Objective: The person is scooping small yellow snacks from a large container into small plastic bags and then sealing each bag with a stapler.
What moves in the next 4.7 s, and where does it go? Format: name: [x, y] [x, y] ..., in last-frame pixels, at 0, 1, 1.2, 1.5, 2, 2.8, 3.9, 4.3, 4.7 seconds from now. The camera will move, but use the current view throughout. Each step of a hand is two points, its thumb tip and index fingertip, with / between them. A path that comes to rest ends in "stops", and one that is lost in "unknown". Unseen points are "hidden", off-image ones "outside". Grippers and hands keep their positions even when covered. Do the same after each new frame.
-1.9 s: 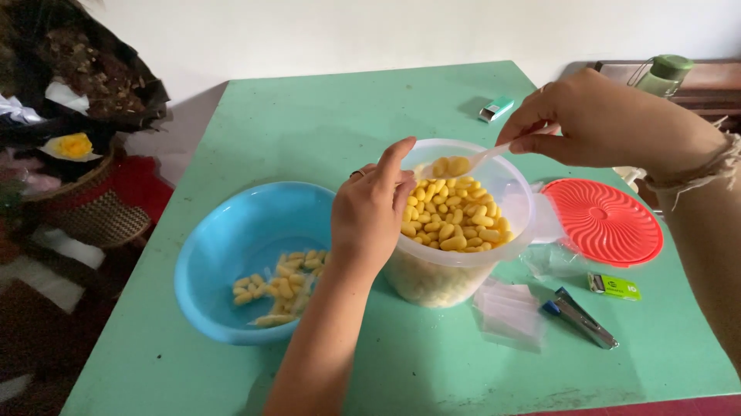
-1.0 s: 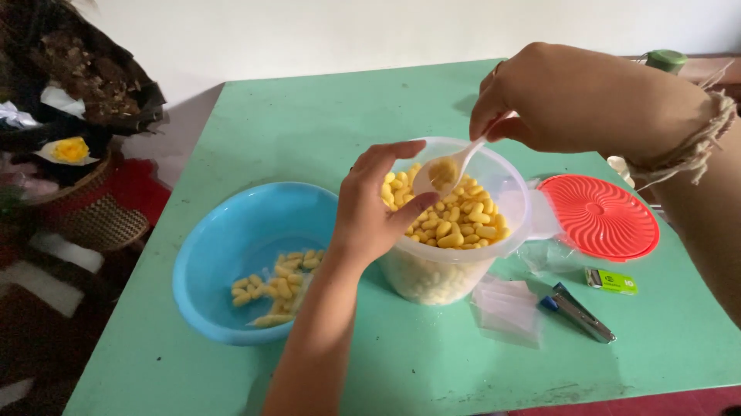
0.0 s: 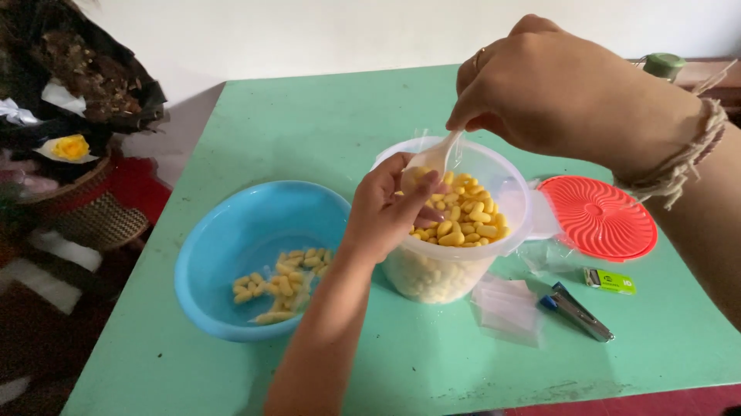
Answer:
white plastic spoon: [442, 150] [478, 139] [495, 163] [512, 156] [476, 163] [468, 147] [461, 177] [487, 174] [483, 171]
small clear plastic bag with yellow snacks: [430, 176] [450, 181] [462, 194] [478, 188] [457, 189] [443, 186] [430, 181] [441, 181] [448, 179]
left hand: [440, 176]/[438, 169] [461, 206]/[447, 174] [471, 222]/[458, 176] [461, 214]/[452, 184] [461, 197]/[460, 202] [446, 187]/[456, 190] [429, 187]/[440, 171] [429, 189]/[439, 172] [436, 193]/[437, 178]
right hand: [472, 121]/[458, 133] [520, 95]/[494, 111] [517, 128]/[505, 126] [543, 125]/[527, 130] [504, 144]/[490, 150] [507, 118]/[494, 120] [461, 193]/[459, 191] [461, 191]/[463, 188] [464, 190]/[466, 185]

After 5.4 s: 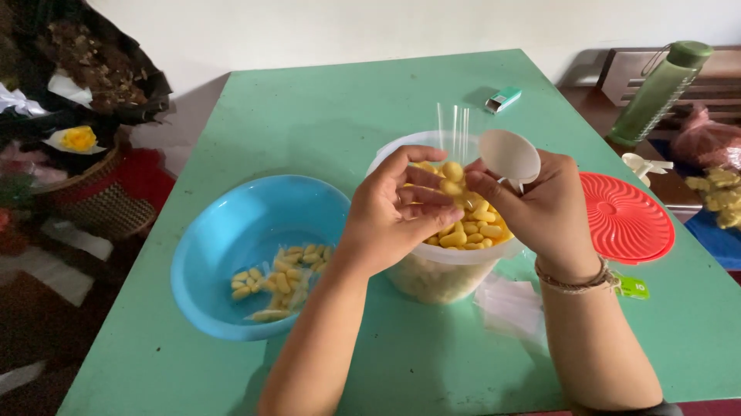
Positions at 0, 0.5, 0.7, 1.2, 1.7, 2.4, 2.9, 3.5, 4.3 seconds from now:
white plastic spoon: [511, 164] [484, 205] [493, 192] [484, 242] [487, 185] [478, 235] [454, 242] [451, 229] [462, 216]
small clear plastic bag with yellow snacks: [452, 165] [444, 184] [438, 209] [430, 233] [422, 252] [432, 258] [427, 263] [423, 256] [420, 249]
left hand: [456, 210]/[444, 159] [460, 218]/[452, 183] [455, 234]/[455, 201] [436, 264]/[423, 249] [428, 289]/[419, 263] [425, 283]/[424, 267] [425, 282]/[411, 255] [406, 270]/[394, 263] [403, 262]/[411, 257]
right hand: [460, 173]/[468, 177] [462, 204]/[468, 205] [465, 207]/[464, 188] [508, 239]/[468, 220] [524, 192]/[507, 177] [524, 224]/[501, 222] [509, 210]/[474, 224] [486, 217]/[467, 219] [505, 206]/[498, 201]

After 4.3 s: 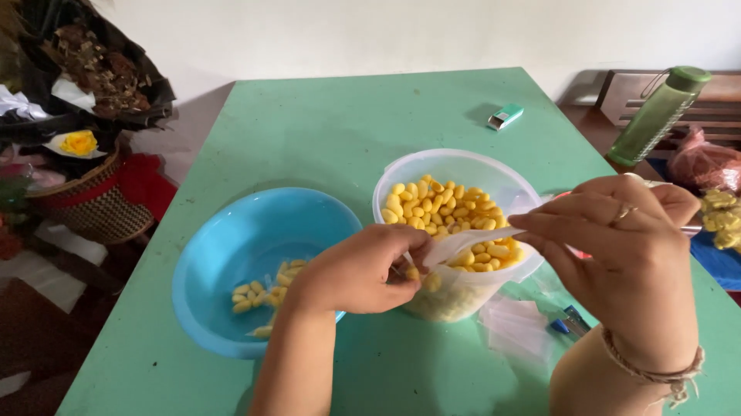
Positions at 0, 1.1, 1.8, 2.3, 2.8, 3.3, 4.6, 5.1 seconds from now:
white plastic spoon: [478, 237] [513, 215] [509, 229] [508, 181] [471, 208] [471, 222] [485, 220] [531, 168]
small clear plastic bag with yellow snacks: [432, 267] [462, 233] [458, 235] [445, 228] [424, 231] [422, 232] [424, 232] [429, 235]
left hand: [415, 280]/[423, 275] [443, 251]/[446, 228] [442, 237]/[436, 245] [430, 235]/[419, 236] [407, 231]/[406, 232] [407, 230]/[405, 229] [408, 232]/[409, 217] [414, 233]/[416, 214]
right hand: [522, 228]/[516, 223] [483, 229]/[560, 243] [475, 234]/[552, 243] [511, 216]/[517, 213] [496, 199]/[483, 206] [490, 208]/[476, 218] [506, 213]/[501, 211] [566, 157]/[548, 149]

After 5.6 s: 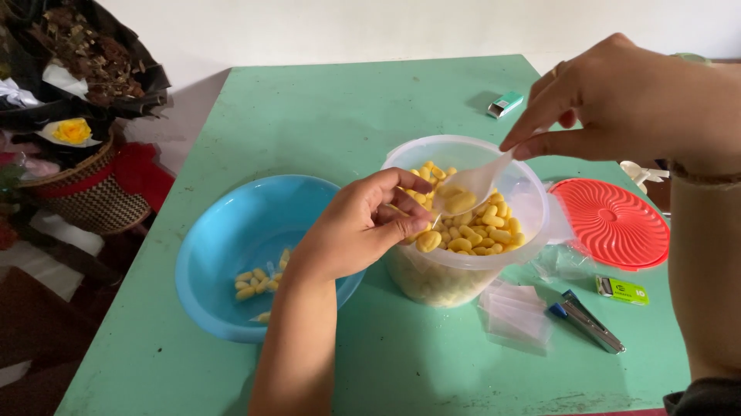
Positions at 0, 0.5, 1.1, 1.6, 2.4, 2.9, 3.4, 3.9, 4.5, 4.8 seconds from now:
white plastic spoon: [489, 173] [480, 161] [492, 152] [468, 170] [464, 153] [486, 134] [498, 111] [499, 204] [530, 209] [533, 214]
small clear plastic bag with yellow snacks: [440, 221] [449, 213] [449, 209] [446, 215] [435, 207] [431, 208] [438, 202] [451, 216] [459, 209] [462, 208]
left hand: [427, 219]/[429, 197] [436, 229]/[438, 189] [433, 214]/[444, 187] [451, 203]/[440, 206] [433, 188]/[410, 207] [425, 186]/[417, 200] [434, 180]/[424, 181] [456, 208]/[445, 194] [458, 203]/[449, 197] [460, 202]/[455, 197]
right hand: [524, 151]/[510, 153] [508, 142]/[509, 133] [524, 132]/[535, 124] [500, 150]/[505, 142] [498, 135]/[512, 125] [520, 127]/[532, 111] [490, 171]/[494, 170] [454, 206]/[461, 212] [476, 191]/[478, 206] [473, 195]/[476, 204]

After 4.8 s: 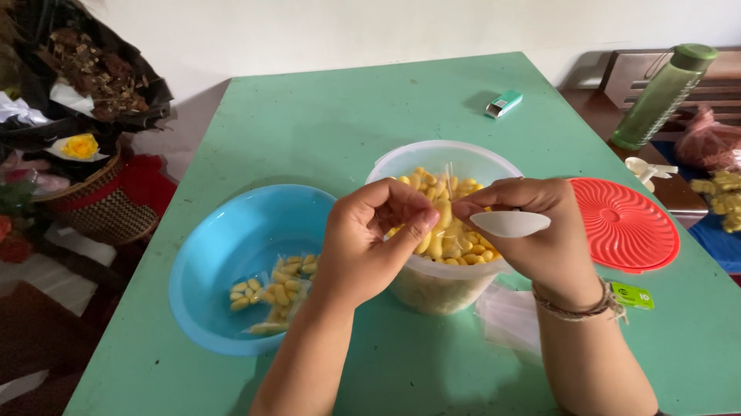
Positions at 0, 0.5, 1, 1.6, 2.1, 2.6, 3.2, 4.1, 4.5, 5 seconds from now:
white plastic spoon: [513, 223] [516, 224] [500, 164] [454, 215] [446, 230] [464, 204] [502, 143] [500, 134] [481, 189] [464, 196]
small clear plastic bag with yellow snacks: [441, 218] [437, 211] [435, 200] [397, 188] [398, 189] [398, 196] [419, 211] [422, 209] [395, 200] [399, 198]
left hand: [438, 213]/[433, 208] [428, 212]/[425, 209] [417, 206]/[417, 198] [384, 200]/[386, 179] [381, 200]/[382, 174] [382, 204]/[386, 175] [403, 220]/[414, 196] [405, 224]/[416, 196] [379, 214]/[387, 182] [383, 215]/[391, 179]
right hand: [453, 204]/[456, 214] [454, 206]/[457, 214] [468, 198]/[472, 198] [473, 204]/[475, 201] [466, 218]/[462, 214] [488, 194]/[484, 191] [548, 116]/[537, 118] [536, 116]/[558, 96] [509, 170]/[518, 170] [480, 185]/[487, 180]

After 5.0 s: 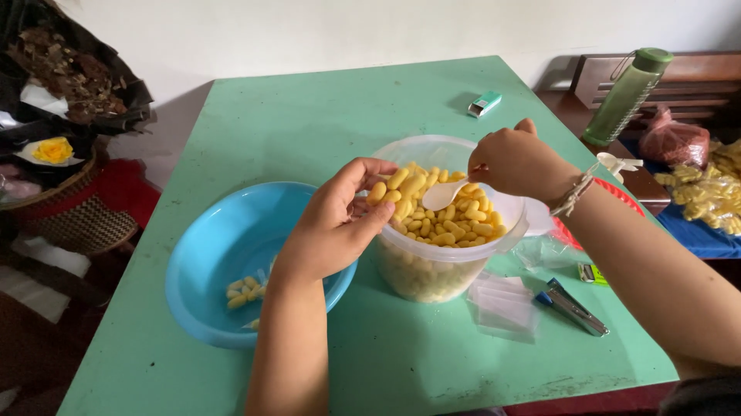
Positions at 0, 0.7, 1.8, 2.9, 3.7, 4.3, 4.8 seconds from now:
white plastic spoon: [454, 188] [452, 207] [483, 136] [451, 146] [456, 123] [472, 176] [457, 208]
small clear plastic bag with yellow snacks: [399, 186] [402, 187] [420, 194] [430, 193] [427, 191] [410, 178] [424, 180]
left hand: [386, 202]/[391, 168] [388, 203]/[393, 171] [405, 211]/[411, 182] [424, 215]/[425, 185] [422, 219]/[420, 178] [409, 205]/[407, 164] [422, 209]/[416, 165]
right hand: [469, 177]/[475, 172] [471, 190]/[469, 185] [520, 107]/[524, 113] [466, 113]/[487, 96] [520, 58]/[530, 57] [513, 153]/[513, 155] [456, 169]/[451, 151]

